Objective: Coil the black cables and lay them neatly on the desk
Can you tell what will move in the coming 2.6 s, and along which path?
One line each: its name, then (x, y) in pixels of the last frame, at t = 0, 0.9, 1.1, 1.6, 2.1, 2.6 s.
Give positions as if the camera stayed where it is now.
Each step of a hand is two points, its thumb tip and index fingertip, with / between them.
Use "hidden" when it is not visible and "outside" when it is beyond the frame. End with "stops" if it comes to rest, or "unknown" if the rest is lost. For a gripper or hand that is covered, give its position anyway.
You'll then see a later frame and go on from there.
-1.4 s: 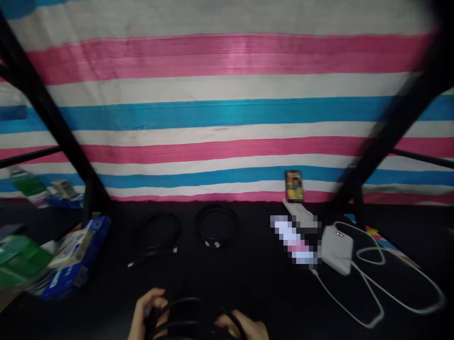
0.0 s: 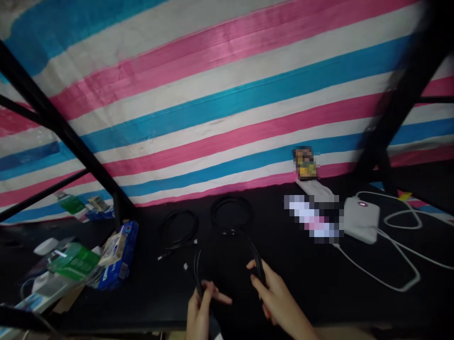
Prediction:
black coiled cable: (227, 274) (231, 217) (235, 216) (234, 218) (233, 218) (230, 218)
right hand: (249, 275)/(248, 269) (248, 209)/(245, 206) (249, 207)/(246, 207) (250, 209)/(247, 203) (255, 206)/(251, 202) (247, 215)/(242, 215)

